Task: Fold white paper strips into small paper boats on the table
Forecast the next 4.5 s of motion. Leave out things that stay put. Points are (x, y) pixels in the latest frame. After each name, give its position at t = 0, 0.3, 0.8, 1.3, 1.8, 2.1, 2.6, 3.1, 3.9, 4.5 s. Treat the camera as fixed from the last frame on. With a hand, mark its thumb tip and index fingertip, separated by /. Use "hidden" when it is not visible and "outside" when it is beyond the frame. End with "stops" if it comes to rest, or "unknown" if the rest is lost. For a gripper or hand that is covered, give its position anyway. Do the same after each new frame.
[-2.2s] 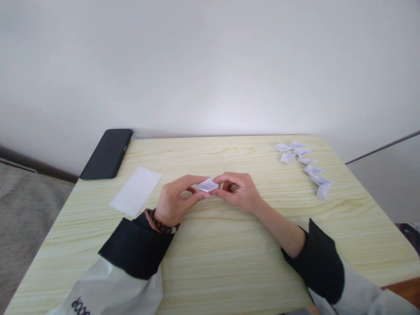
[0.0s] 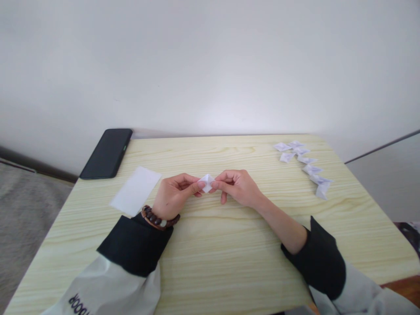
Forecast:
small folded white paper: (207, 183) (207, 181) (206, 180) (206, 185) (207, 185) (206, 183) (206, 194) (205, 197) (205, 186) (208, 191)
left hand: (209, 183)/(203, 185) (213, 191)/(207, 185) (211, 187)/(207, 181) (205, 179)/(205, 177) (211, 187)/(207, 180) (211, 191)/(209, 187) (209, 188)/(209, 191) (209, 187)/(209, 188) (213, 195)/(210, 196) (215, 196)/(212, 199)
right hand: (212, 185)/(212, 188) (213, 184)/(215, 187) (211, 186)/(215, 187) (217, 185)/(211, 186) (213, 187)/(214, 193) (213, 188)/(214, 193) (212, 194)/(216, 199) (211, 195)/(218, 201) (213, 191)/(216, 198) (213, 189)/(217, 196)

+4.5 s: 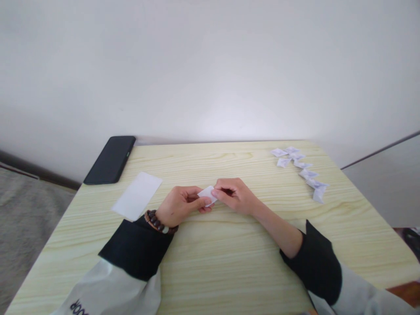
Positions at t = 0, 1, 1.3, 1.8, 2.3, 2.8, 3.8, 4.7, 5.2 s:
left hand: (215, 200)/(213, 203) (209, 189)/(210, 199) (210, 190)/(209, 195) (207, 190)/(206, 177) (206, 200)/(207, 190) (204, 194)/(207, 193) (204, 190)/(205, 189) (202, 189)/(202, 187) (204, 191)/(204, 183)
right hand: (213, 193)/(217, 200) (212, 191)/(214, 200) (210, 196)/(216, 203) (213, 191)/(217, 198) (213, 198)/(210, 191) (214, 191)/(211, 191) (212, 188)/(214, 191) (212, 187)/(212, 188) (212, 187)/(213, 185)

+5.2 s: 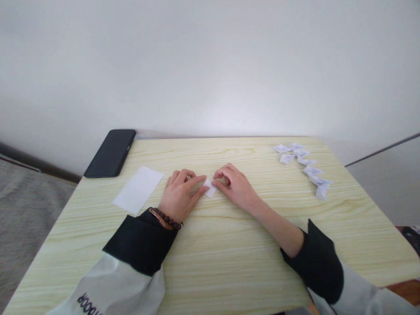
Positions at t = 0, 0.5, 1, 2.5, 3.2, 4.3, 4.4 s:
left hand: (205, 186)/(205, 178) (206, 184)/(205, 180) (211, 185)/(210, 187) (210, 182)/(208, 186) (210, 181)/(208, 181) (212, 186)/(207, 184) (213, 186)/(209, 186)
right hand: (214, 183)/(214, 180) (211, 185)/(213, 185) (214, 189)/(217, 196) (218, 187)/(216, 195) (217, 185)/(217, 194) (215, 192)/(219, 198) (215, 190)/(220, 198)

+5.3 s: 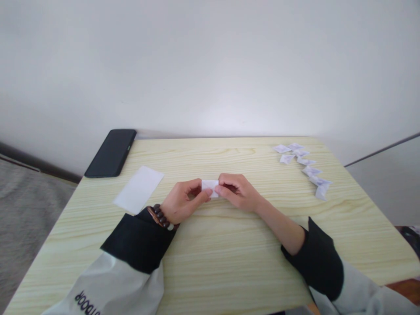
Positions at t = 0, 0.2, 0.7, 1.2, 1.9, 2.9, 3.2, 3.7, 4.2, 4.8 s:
left hand: (213, 192)/(208, 199) (213, 195)/(208, 203) (217, 194)/(216, 195) (215, 187)/(210, 188) (215, 190)/(213, 191) (216, 190)/(213, 188) (212, 185)/(212, 186) (213, 190)/(210, 187) (204, 183)/(207, 180) (204, 189)/(205, 186)
right hand: (216, 189)/(224, 197) (216, 191)/(220, 199) (216, 186)/(224, 196) (217, 186)/(224, 197) (215, 193)/(223, 201) (216, 184)/(216, 186) (216, 185)/(219, 185) (215, 184)/(216, 186) (216, 182)/(215, 183) (218, 186)/(214, 189)

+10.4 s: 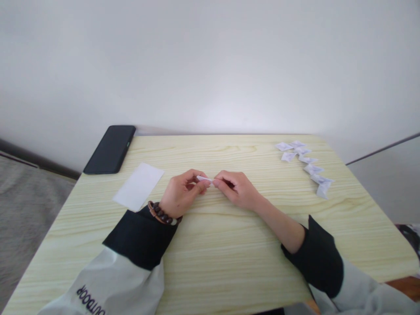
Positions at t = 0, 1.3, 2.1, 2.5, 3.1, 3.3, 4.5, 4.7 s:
left hand: (212, 182)/(207, 181) (205, 178)/(202, 195) (210, 185)/(203, 200) (206, 178)/(198, 198) (203, 175)/(199, 193) (210, 182)/(207, 187) (211, 184)/(211, 176) (211, 185)/(212, 176)

